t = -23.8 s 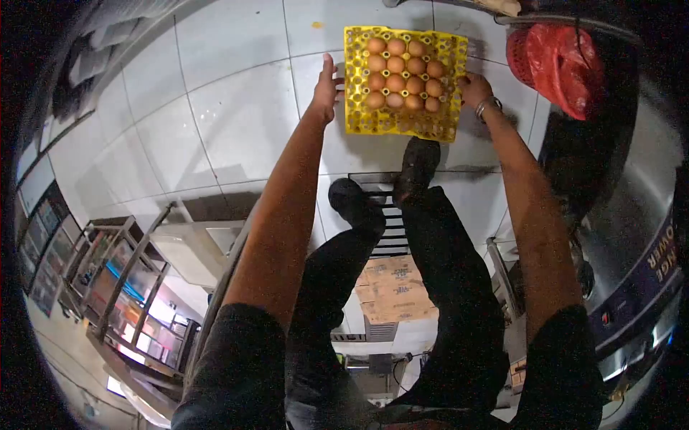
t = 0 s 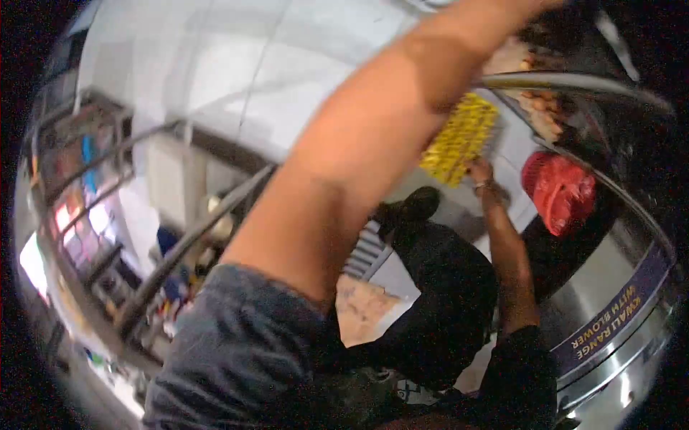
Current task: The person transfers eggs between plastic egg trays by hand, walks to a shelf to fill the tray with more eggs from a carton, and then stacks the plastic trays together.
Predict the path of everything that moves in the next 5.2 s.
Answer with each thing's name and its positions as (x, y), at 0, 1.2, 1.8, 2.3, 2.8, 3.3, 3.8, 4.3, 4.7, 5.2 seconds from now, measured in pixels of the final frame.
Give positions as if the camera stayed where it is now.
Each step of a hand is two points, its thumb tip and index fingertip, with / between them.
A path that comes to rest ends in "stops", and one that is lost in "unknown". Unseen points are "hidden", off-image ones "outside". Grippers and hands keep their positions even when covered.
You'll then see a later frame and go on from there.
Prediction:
yellow plastic egg tray: hidden (364, 374) (256, 372) (249, 389) (252, 363) (261, 345) (250, 337) (241, 325) (243, 331) (244, 322)
yellow plastic egg tray with rows of eggs along one side: hidden hidden (221, 329) (221, 329) (221, 329) (218, 315) (217, 314) (223, 314) (226, 330) (225, 321)

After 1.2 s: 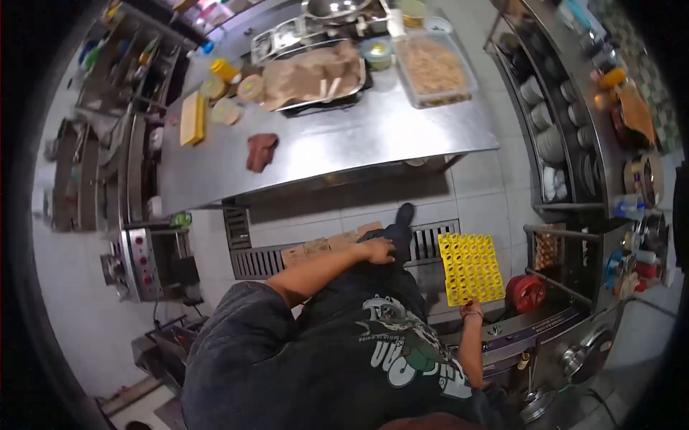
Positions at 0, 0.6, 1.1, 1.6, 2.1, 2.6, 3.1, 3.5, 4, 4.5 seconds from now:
yellow plastic egg tray: (470, 269) (337, 234) (227, 248) (241, 237) (249, 238) (250, 222) (255, 208) (251, 213) (258, 209) (251, 202)
left hand: (393, 262)/(395, 250) (279, 285)/(281, 285) (227, 261)/(232, 259) (239, 245)/(239, 248) (253, 247)/(251, 249) (256, 229)/(253, 232) (262, 209)/(257, 215) (254, 210)/(252, 217) (255, 196)/(259, 200) (248, 198)/(248, 202)
right hand: (473, 295)/(472, 299) (359, 244)/(357, 250) (240, 238)/(242, 244) (250, 230)/(257, 233) (268, 181)/(269, 188) (266, 180)/(267, 184) (271, 185)/(272, 187) (246, 162)/(250, 161) (252, 170)/(256, 165) (249, 167)/(253, 162)

